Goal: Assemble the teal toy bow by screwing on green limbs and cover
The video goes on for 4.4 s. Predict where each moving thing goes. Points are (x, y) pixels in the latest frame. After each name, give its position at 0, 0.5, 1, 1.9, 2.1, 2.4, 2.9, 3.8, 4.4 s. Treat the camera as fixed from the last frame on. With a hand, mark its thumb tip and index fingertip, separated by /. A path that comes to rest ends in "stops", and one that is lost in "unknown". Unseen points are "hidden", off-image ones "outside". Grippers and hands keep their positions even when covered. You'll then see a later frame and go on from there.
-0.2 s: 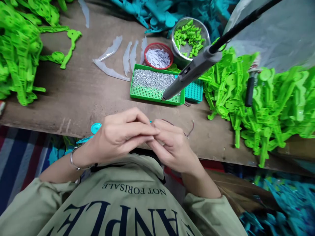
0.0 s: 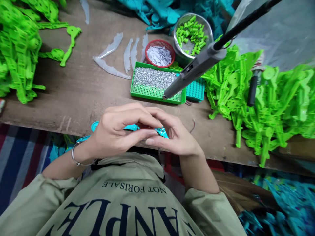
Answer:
thin red and blue wire: (158, 133) (143, 130) (146, 130) (146, 129) (146, 128) (146, 126) (143, 127) (148, 129) (149, 130)
left hand: (158, 130)/(159, 130) (138, 127)/(138, 126) (138, 133)/(140, 125) (136, 131)/(135, 128) (135, 131)/(135, 128) (136, 131)/(135, 128) (136, 132)/(135, 127) (136, 130)/(134, 130) (141, 128)/(138, 132)
right hand: (140, 141)/(136, 124) (150, 131)/(145, 132) (157, 130)/(153, 131) (155, 127)/(151, 126) (154, 125)/(149, 127) (154, 124)/(149, 126) (149, 125)/(146, 128) (152, 127)/(151, 131) (155, 130)/(153, 133)

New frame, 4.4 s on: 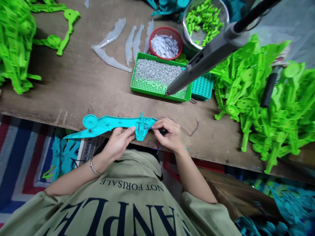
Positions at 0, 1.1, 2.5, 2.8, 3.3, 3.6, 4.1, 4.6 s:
thin red and blue wire: (149, 128) (144, 127) (138, 124) (137, 123) (135, 124) (135, 125) (133, 123) (108, 115)
left hand: (139, 126)/(137, 130) (140, 127)/(139, 130) (122, 123)/(125, 125) (122, 119)/(125, 121) (125, 123)/(126, 126) (123, 125)/(125, 128) (119, 123)/(123, 125) (73, 110)/(70, 107)
right hand: (155, 128)/(153, 131) (147, 128)/(143, 129) (156, 127)/(148, 122) (150, 131)/(147, 125) (154, 123)/(154, 112) (148, 125)/(145, 118) (151, 122)/(148, 117) (159, 111)/(152, 116)

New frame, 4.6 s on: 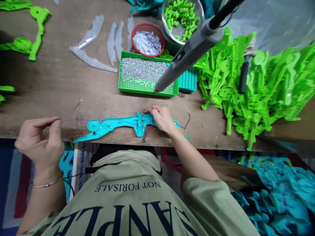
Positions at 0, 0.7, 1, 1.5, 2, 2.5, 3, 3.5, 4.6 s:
teal toy bow body: (139, 123) (136, 122) (136, 121) (152, 118) (157, 116) stops
thin red and blue wire: (98, 121) (100, 121) (98, 121) (114, 114) (109, 107) (121, 106) (131, 99) (129, 105) (128, 107)
green bow limb with round end: (38, 34) (38, 34) (38, 34) (38, 34) (38, 34) (36, 26) (58, 60) (100, 119) (86, 81)
left hand: (59, 121)/(54, 119) (66, 121)/(58, 117) (67, 120)/(59, 117) (77, 112)/(74, 112) (98, 116)/(94, 111) (50, 49)/(44, 43) (59, 73)/(61, 69) (81, 121)/(95, 116) (72, 79)/(84, 77)
right hand: (150, 109)/(144, 115) (147, 136)/(146, 131) (149, 125)/(148, 128) (163, 116)/(163, 119) (107, 120)/(102, 107) (122, 104)/(122, 108) (127, 102)/(128, 106) (126, 109)/(127, 112) (126, 112)/(127, 115)

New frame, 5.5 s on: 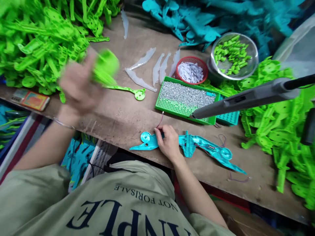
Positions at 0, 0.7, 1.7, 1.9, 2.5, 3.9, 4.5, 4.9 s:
thin red and blue wire: (158, 125) (158, 126) (138, 128) (135, 127) (136, 126) (136, 129) stops
green bow limb with round end: hidden (136, 127) (131, 127) (131, 127) (130, 127) stops
right hand: (155, 129)/(155, 131) (155, 129)/(155, 132) (139, 126)/(139, 131) (135, 127)/(134, 131) (136, 128)/(136, 132) (136, 130)/(136, 133) (138, 134)/(135, 133) (137, 133)/(134, 134)

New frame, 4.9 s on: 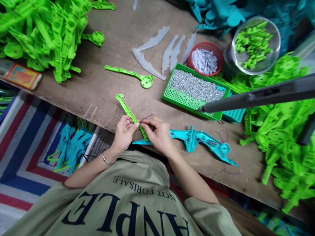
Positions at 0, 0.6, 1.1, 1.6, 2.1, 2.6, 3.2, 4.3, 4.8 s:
thin red and blue wire: (142, 121) (142, 120) (141, 119) (138, 117) (134, 110) (130, 109) (133, 107) (129, 109) (128, 108)
left hand: (142, 123)/(133, 119) (140, 123)/(135, 118) (142, 123)/(135, 118) (138, 126)/(133, 114) (135, 120)/(130, 108) (137, 118)/(130, 108) stops
right hand: (142, 123)/(138, 123) (144, 123)/(138, 120) (142, 128)/(137, 122) (143, 120)/(138, 114) (135, 108)/(130, 105) (131, 108)/(127, 108) (136, 102)/(131, 102) (132, 108)/(127, 107) (129, 107)/(125, 106)

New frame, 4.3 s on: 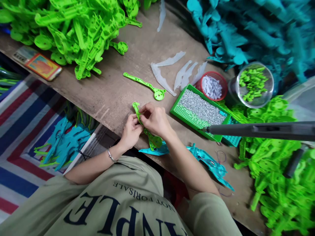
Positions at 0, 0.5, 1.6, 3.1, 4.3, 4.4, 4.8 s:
left hand: (146, 126)/(141, 116) (146, 126)/(140, 117) (145, 122)/(140, 116) (143, 124)/(141, 117) (142, 121)/(140, 118) stops

